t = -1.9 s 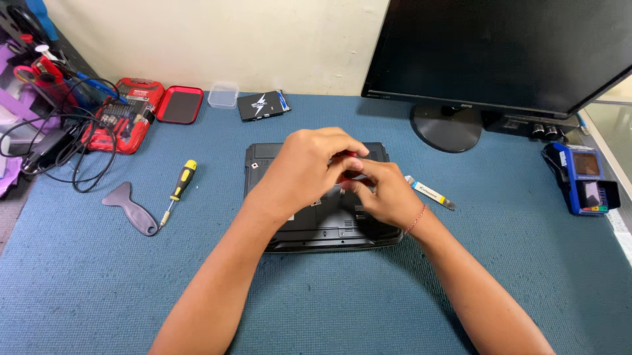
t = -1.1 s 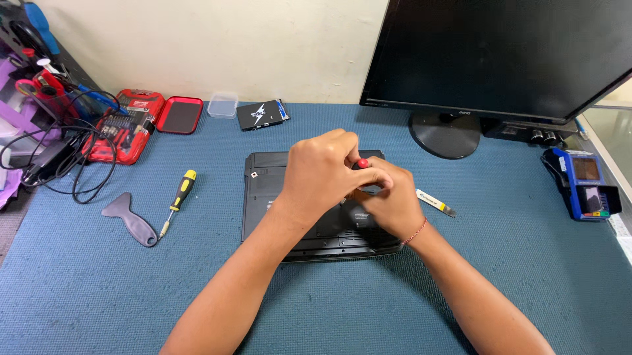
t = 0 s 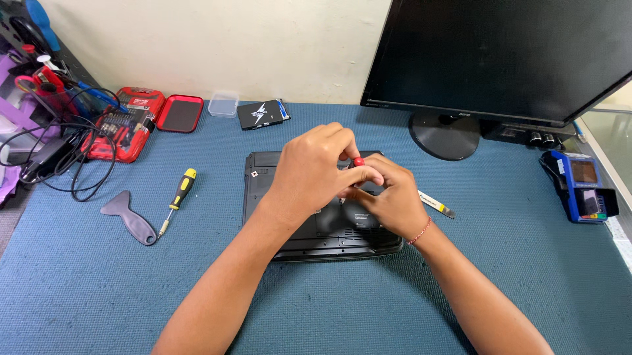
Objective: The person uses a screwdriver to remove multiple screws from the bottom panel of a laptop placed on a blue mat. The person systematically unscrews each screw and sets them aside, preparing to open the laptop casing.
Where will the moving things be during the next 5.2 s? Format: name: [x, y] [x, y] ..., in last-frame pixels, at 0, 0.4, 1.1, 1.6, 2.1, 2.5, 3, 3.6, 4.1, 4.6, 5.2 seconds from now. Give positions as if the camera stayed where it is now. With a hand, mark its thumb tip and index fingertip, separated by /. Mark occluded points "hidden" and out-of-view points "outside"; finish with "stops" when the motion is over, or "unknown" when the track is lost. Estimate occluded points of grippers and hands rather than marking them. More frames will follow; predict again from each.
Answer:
red and black screwdriver: [353, 176] [365, 163] [408, 149] [413, 150] [416, 150] [411, 150] [346, 171] [318, 187] [317, 190] [316, 190] [322, 191]
black laptop: [322, 206] [322, 206] [318, 201] [316, 196] [316, 195] [316, 202] [316, 207] stops
left hand: [376, 171]/[348, 161] [340, 127]/[323, 135] [333, 154]/[304, 152] [341, 145]/[305, 146] [340, 146]/[304, 146] [328, 153]/[301, 156] [332, 156]/[311, 142] [331, 158]/[306, 145] [323, 160]/[309, 145] [311, 170]/[330, 182] [334, 172]/[329, 176]
right hand: [339, 190]/[349, 176] [362, 163]/[368, 137] [422, 139]/[410, 134] [421, 138]/[407, 133] [425, 137]/[407, 132] [421, 136]/[405, 130] [344, 171]/[354, 147] [308, 195]/[316, 175] [311, 196]/[301, 189] [321, 195]/[309, 189] [320, 196]/[318, 202]

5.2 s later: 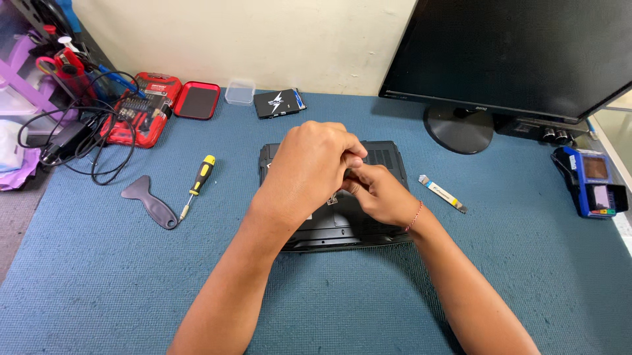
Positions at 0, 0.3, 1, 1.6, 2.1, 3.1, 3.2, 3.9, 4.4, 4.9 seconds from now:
left hand: [360, 156]/[355, 160] [354, 160]/[347, 161] [354, 156]/[364, 145] [355, 156]/[329, 151] [351, 157]/[360, 145] [352, 172]/[363, 147] [343, 160]/[360, 152] [360, 157]/[330, 154] [353, 155]/[349, 153] [349, 159]/[364, 134]
right hand: [341, 182]/[339, 187] [342, 182]/[338, 166] [338, 178]/[342, 160] [327, 191]/[337, 163] [340, 183]/[340, 160] [344, 181]/[340, 169] [342, 183]/[339, 171] [334, 185]/[334, 180] [332, 192]/[329, 175] [341, 180]/[335, 169]

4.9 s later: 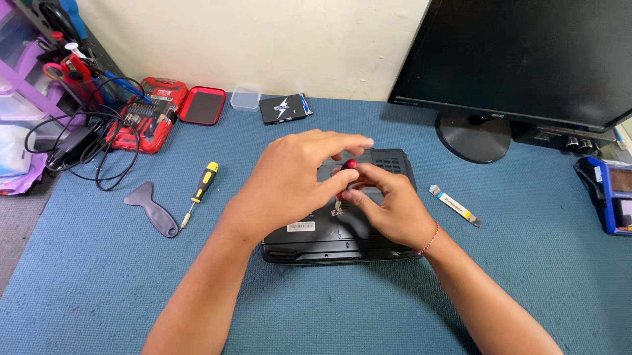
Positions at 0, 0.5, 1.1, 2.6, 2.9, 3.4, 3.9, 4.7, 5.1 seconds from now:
red and black screwdriver: [346, 181] [351, 184] [412, 139] [370, 160] [371, 162] [383, 154] [350, 129] [350, 137] [348, 137]
tiny black screw: hidden hidden [332, 176] [263, 135] [263, 136] hidden hidden hidden [272, 137]
left hand: [351, 173]/[368, 147] [366, 168]/[358, 156] [327, 181]/[335, 169] [268, 141]/[273, 130] [268, 143]/[271, 131] [272, 143]/[276, 134] [274, 141]/[276, 136] [274, 130]/[283, 126] [326, 137]/[350, 84]
right hand: [345, 192]/[338, 181] [346, 193]/[345, 188] [418, 137]/[421, 114] [375, 163]/[373, 145] [376, 160]/[375, 144] [388, 150]/[395, 135] [343, 132]/[353, 112] [338, 145]/[355, 124] [337, 149]/[345, 139]

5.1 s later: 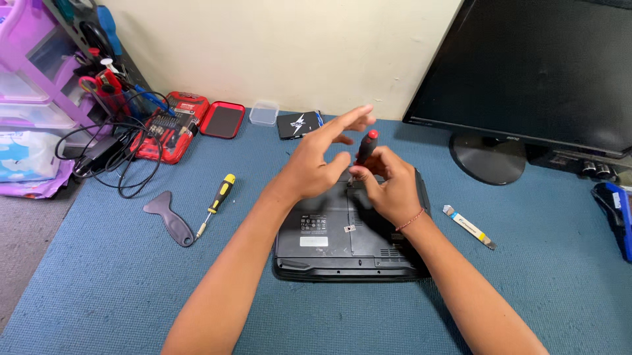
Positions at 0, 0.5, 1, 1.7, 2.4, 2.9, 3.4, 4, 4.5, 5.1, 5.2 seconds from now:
left hand: [343, 156]/[369, 106] [374, 140]/[381, 141] [393, 145]/[390, 139] [388, 148]/[356, 142] [372, 144]/[382, 141] [396, 147]/[362, 142] [367, 141]/[378, 139] [384, 156]/[355, 146] [365, 142]/[371, 135] [379, 148]/[354, 137] [391, 150]/[372, 123]
right hand: [352, 167]/[360, 158] [357, 169]/[356, 169] [356, 171]/[367, 159] [346, 171]/[357, 167] [360, 172]/[352, 163] [354, 174]/[356, 166] [356, 167]/[351, 152] [344, 176]/[352, 174] [356, 169]/[350, 152] [345, 176]/[350, 171] [348, 170]/[352, 165]

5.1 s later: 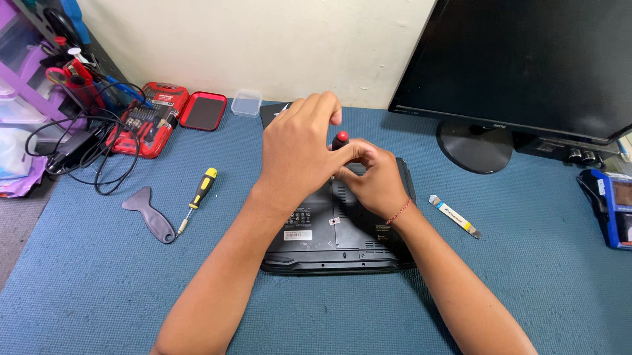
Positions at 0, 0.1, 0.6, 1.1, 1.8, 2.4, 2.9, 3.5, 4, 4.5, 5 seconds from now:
red and black screwdriver: [338, 150] [338, 148] [338, 157] [335, 148] [340, 147] [344, 153] [364, 127] [399, 143] [372, 151] [375, 154] [368, 146]
left hand: [360, 138]/[333, 127] [371, 140]/[351, 113] [357, 134]/[353, 130] [353, 133]/[348, 120] [360, 135]/[337, 132] [348, 133]/[351, 127] [361, 134]/[335, 133] [331, 181]/[331, 180] [333, 182]/[331, 174] [369, 152]/[394, 122] [390, 140]/[370, 130]
right hand: [329, 167]/[333, 162] [332, 161]/[335, 156] [322, 171]/[329, 154] [331, 162]/[331, 156] [325, 166]/[338, 154] [345, 157]/[338, 137] [350, 145]/[349, 134] [382, 153]/[387, 138] [360, 162]/[363, 154] [362, 167]/[373, 165] [362, 164]/[360, 166]

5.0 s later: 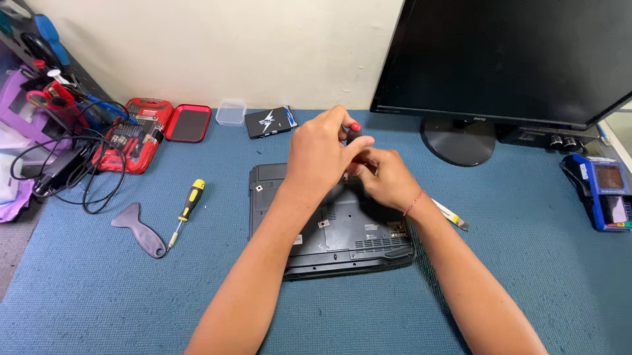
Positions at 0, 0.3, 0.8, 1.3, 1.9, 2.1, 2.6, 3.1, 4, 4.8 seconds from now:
red and black screwdriver: [351, 148] [354, 148] [356, 150] [356, 154] [362, 147] [361, 149] [352, 164] [404, 141] [429, 138] [423, 143]
left hand: [370, 141]/[350, 132] [370, 145]/[345, 137] [366, 133]/[374, 118] [375, 145]/[355, 137] [352, 117]/[342, 108] [352, 119]/[341, 108] [333, 146]/[332, 141] [343, 155]/[323, 163] [348, 161]/[316, 159] [347, 161]/[318, 159]
right hand: [347, 166]/[345, 168] [350, 179]/[347, 177] [347, 167]/[349, 163] [344, 173]/[346, 167] [352, 160]/[350, 140] [351, 161]/[349, 144] [341, 175]/[353, 162] [413, 131]/[402, 130] [444, 129]/[427, 128] [440, 134]/[419, 134]

